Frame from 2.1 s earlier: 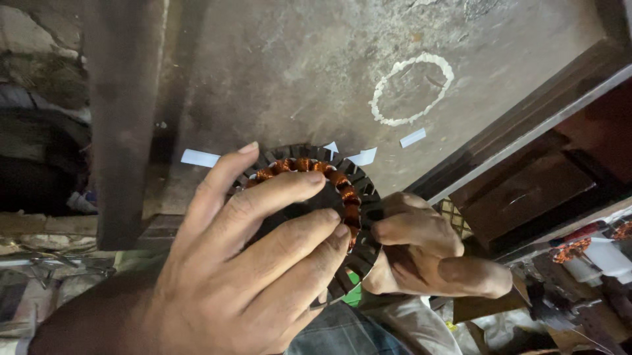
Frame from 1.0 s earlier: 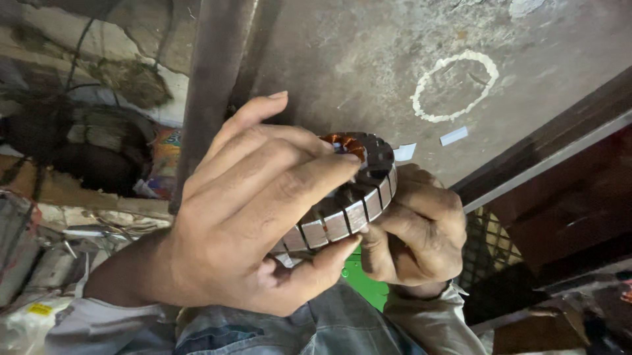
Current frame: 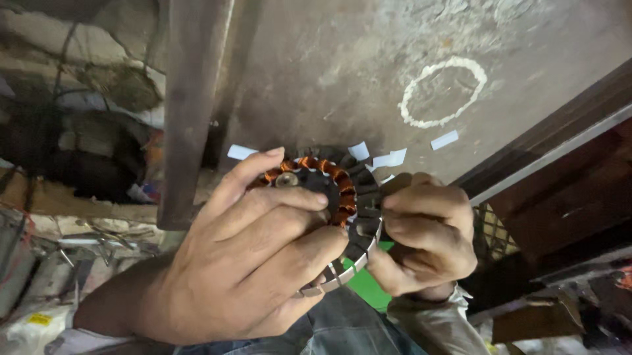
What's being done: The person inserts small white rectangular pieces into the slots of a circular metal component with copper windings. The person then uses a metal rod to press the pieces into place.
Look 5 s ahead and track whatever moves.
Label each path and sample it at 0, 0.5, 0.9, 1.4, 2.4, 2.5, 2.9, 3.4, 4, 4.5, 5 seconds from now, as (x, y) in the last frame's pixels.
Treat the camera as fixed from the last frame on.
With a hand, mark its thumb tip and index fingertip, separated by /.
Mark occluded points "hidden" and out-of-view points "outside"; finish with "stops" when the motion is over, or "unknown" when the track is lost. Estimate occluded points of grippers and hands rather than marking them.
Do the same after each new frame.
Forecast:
round metal stator with copper windings: (308, 219) (306, 220) (307, 218) (288, 222) (344, 210) (348, 209) (357, 208) (361, 214) (344, 210) (368, 209) (344, 212)
left hand: (339, 276)/(339, 237) (329, 281)/(327, 225) (335, 280)/(328, 225) (294, 269)/(283, 210) (328, 261)/(382, 198) (325, 259)/(380, 200) (366, 255)/(400, 199) (393, 249)/(412, 202) (396, 283)/(403, 214) (396, 276)/(412, 212) (368, 240)/(366, 187)
right hand: (362, 251)/(394, 228) (339, 243)/(376, 240) (332, 251)/(351, 244) (474, 181)/(493, 179) (374, 267)/(395, 262) (375, 270)/(391, 266) (377, 259)/(403, 259) (385, 287)/(411, 277) (516, 308)/(419, 247) (424, 236)/(463, 233) (404, 209)/(399, 197)

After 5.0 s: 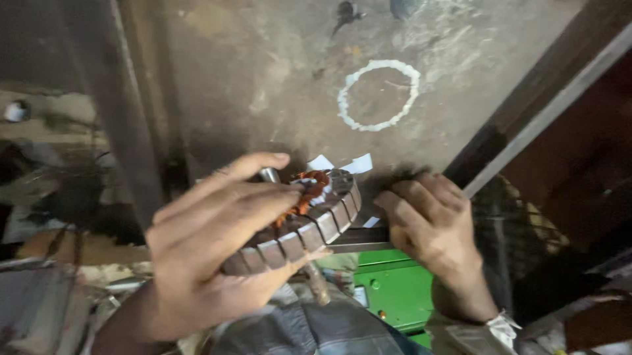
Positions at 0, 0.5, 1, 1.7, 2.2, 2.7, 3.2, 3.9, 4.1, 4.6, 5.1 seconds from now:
round metal stator with copper windings: (291, 222) (296, 227) (304, 229) (318, 231) (314, 235) (317, 237) (276, 227) (299, 229) (305, 231) (312, 229) (333, 229)
small white paper piece: (362, 163) (362, 163) (362, 163) (362, 163) (362, 163) (362, 163) (352, 170) (388, 249) (401, 279) (382, 264) hidden
left hand: (325, 247)/(304, 194) (302, 274)/(308, 200) (318, 266)/(311, 198) (334, 245)/(327, 205) (342, 257)/(336, 228) (340, 251)/(331, 236) (283, 266)/(264, 212) (302, 276)/(303, 218) (319, 268)/(324, 217) (331, 266)/(329, 218) (346, 263)/(342, 217)
right hand: (394, 210)/(384, 200) (368, 262)/(385, 259) (355, 265)/(381, 259) (357, 283)/(373, 276) (368, 266)/(416, 256) (362, 270)/(403, 251) (373, 182)/(370, 169) (404, 221)/(402, 216) (411, 273)/(427, 264) (384, 292)/(414, 276) (389, 270)/(419, 262)

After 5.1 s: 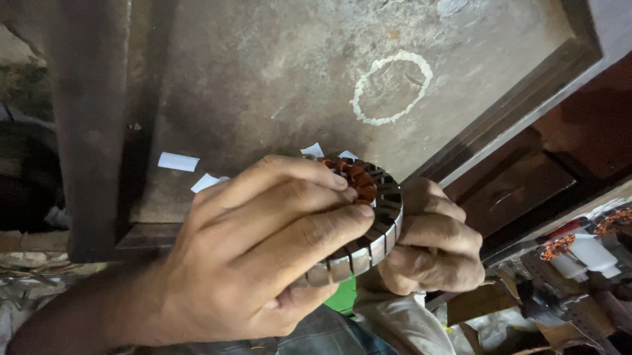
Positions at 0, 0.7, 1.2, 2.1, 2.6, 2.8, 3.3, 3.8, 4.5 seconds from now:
round metal stator with copper windings: (331, 222) (335, 222) (322, 226) (327, 233) (287, 219) (301, 220) (313, 227) (322, 228) (329, 232)
small white paper piece: (348, 155) (348, 155) (348, 155) (348, 155) (374, 198) (376, 259) hidden hidden hidden
left hand: (351, 259)/(367, 211) (364, 244)/(378, 217) (370, 268)/(371, 241) (360, 267)/(358, 238) (287, 245)/(280, 197) (299, 262)/(313, 195) (318, 269)/(337, 214) (353, 250)/(355, 213) (368, 234)/(367, 214)
right hand: (377, 264)/(407, 257) (354, 288)/(373, 276) (370, 274)/(436, 277) (373, 252)/(404, 240) (371, 200)/(377, 192) (370, 255)/(380, 246) (350, 275)/(382, 265) (344, 286)/(369, 274) (350, 288)/(376, 282)

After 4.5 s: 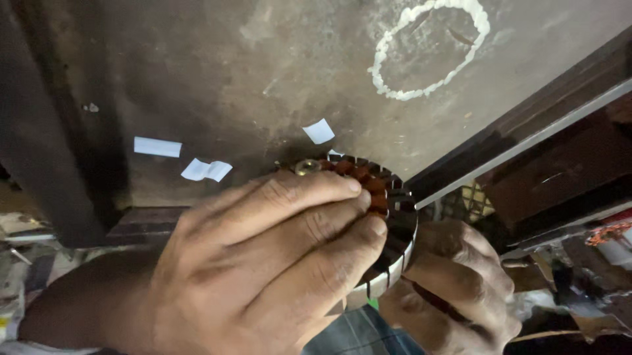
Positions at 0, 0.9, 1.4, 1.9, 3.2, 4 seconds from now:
round metal stator with copper windings: (336, 232) (320, 232) (318, 234) (314, 235) (310, 232) (312, 230)
left hand: (381, 244)/(381, 219) (373, 275)/(373, 254) (368, 274)/(370, 254) (356, 281)/(357, 261) (365, 311)/(363, 283) (329, 289)/(342, 288)
right hand: (360, 292)/(389, 292) (411, 298)/(448, 302) (358, 294)/(428, 288) (334, 298)/(432, 305) (400, 328)/(413, 309) (412, 315)/(381, 279)

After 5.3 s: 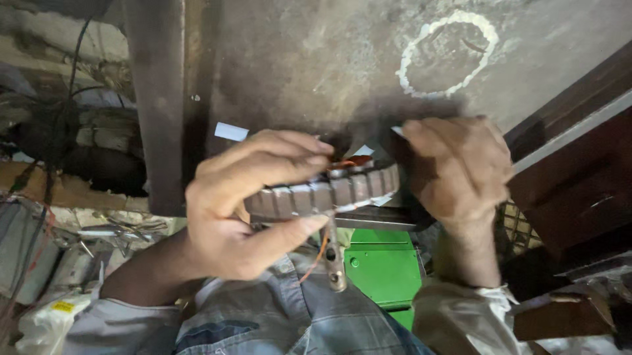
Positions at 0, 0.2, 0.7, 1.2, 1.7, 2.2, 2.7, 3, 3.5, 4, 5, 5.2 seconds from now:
round metal stator with copper windings: (322, 189) (345, 200) (364, 214) (371, 216) (378, 221) (370, 220) (368, 220) (365, 222) (363, 218) (350, 253) outside outside
small white paper piece: (398, 130) (455, 226) hidden hidden hidden hidden hidden hidden hidden hidden hidden hidden
left hand: (321, 216)/(318, 171) (342, 236)/(353, 188) (359, 255)/(389, 204) (380, 250)/(398, 206) (416, 246)/(414, 214) (417, 244)/(412, 235) (416, 248)/(410, 242) (408, 255)/(404, 248) (387, 262)/(381, 258) (341, 271)/(370, 228) outside outside
right hand: (419, 143)/(414, 129) (421, 216)/(427, 204) (395, 275)/(420, 262) (377, 272)/(405, 271) (393, 288)/(413, 275) (390, 292)/(405, 282) (386, 278)/(404, 275) (407, 274)/(494, 292) (388, 264)/(494, 271) (381, 268)/(408, 236) outside outside

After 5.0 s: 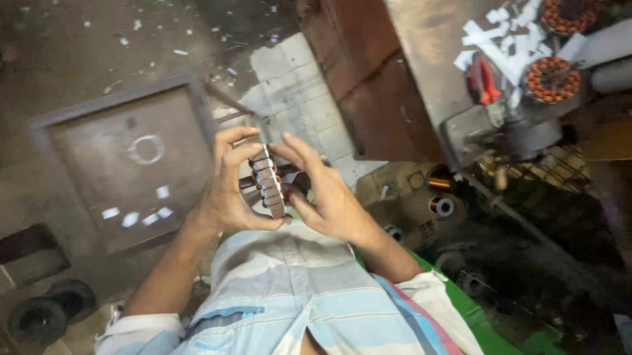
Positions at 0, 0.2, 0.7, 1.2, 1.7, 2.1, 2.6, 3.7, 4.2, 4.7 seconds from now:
round metal stator with copper windings: (267, 179) (342, 153) (409, 75) outside outside outside outside outside outside outside
red and black pliers: (485, 81) (485, 81) (485, 81) (485, 81) (485, 81) (485, 81) (485, 81) (493, 67) (518, 12) (506, 25)
left hand: (284, 217)/(256, 147) (354, 190)/(342, 114) (401, 125)/(423, 35) outside outside outside outside outside outside outside
right hand: (296, 193)/(290, 135) (359, 161)/(355, 145) (450, 82)/(464, 42) outside outside outside outside (506, 34)/(550, 16) outside (546, 20)/(563, 21)

